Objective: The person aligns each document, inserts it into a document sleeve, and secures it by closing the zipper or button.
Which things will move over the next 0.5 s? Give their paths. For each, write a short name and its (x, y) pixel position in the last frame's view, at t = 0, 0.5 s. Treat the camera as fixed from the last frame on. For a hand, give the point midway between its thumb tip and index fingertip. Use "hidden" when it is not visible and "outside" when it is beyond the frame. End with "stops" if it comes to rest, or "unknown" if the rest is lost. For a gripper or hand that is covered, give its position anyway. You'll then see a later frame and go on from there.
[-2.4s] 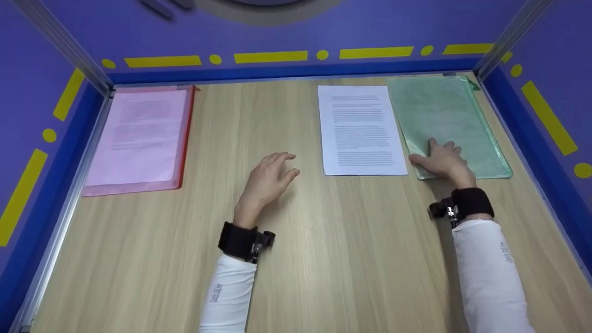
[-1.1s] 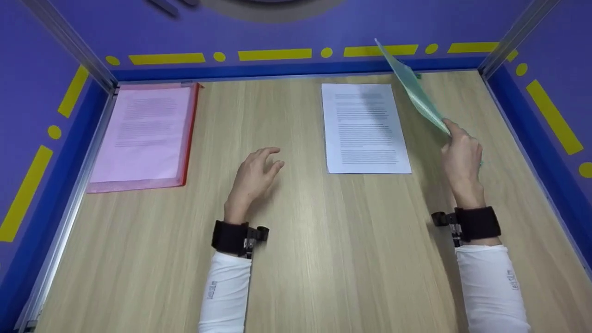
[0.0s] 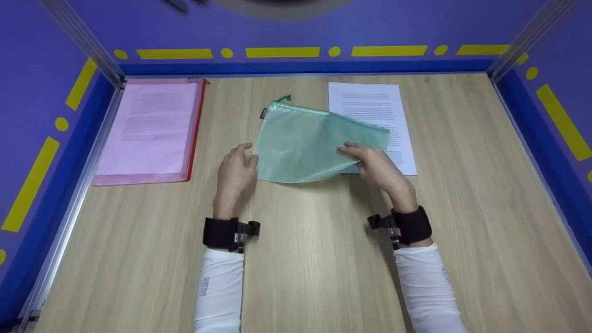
right hand: (353, 158) (342, 168)

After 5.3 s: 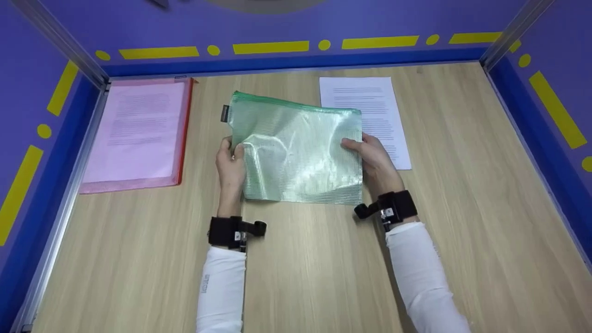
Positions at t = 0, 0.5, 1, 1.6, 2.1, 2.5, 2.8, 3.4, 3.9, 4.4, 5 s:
green mesh zipper sleeve: (299, 151) (303, 151) (304, 151) (304, 150) (305, 152) (309, 152) (310, 154) (309, 156) (315, 159) (318, 162) (318, 163)
left hand: (246, 145) (249, 145) (246, 142) (234, 126) (235, 120) (240, 122) (243, 124) (254, 128) (258, 131) (263, 133) (264, 132)
right hand: (344, 143) (351, 146) (355, 140) (354, 140) (356, 140) (359, 138) (366, 132) (351, 133) (326, 141) (309, 138) (282, 127)

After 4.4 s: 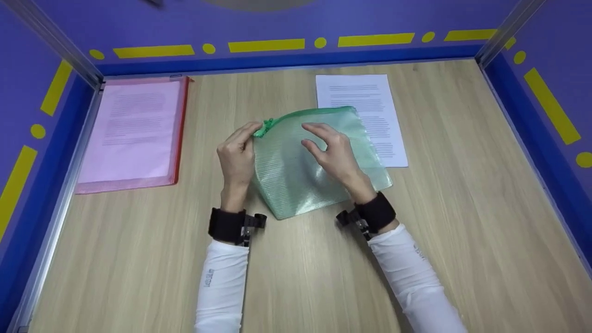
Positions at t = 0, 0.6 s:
right hand: (305, 136) (279, 125)

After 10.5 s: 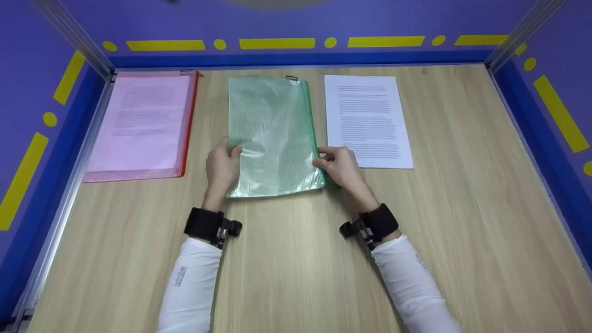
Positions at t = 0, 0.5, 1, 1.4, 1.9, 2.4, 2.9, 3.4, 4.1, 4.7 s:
green mesh zipper sleeve: (273, 135) (270, 139) (272, 139) (272, 137) (265, 133) (261, 124) stops
left hand: (242, 149) (237, 149) (259, 167) (283, 185) (275, 179) (270, 169) (269, 168) (269, 168) (269, 173) (312, 165)
right hand: (318, 159) (317, 168) (314, 183) (315, 188) (307, 185) (302, 175) (312, 167) (370, 149) (375, 161) (372, 162)

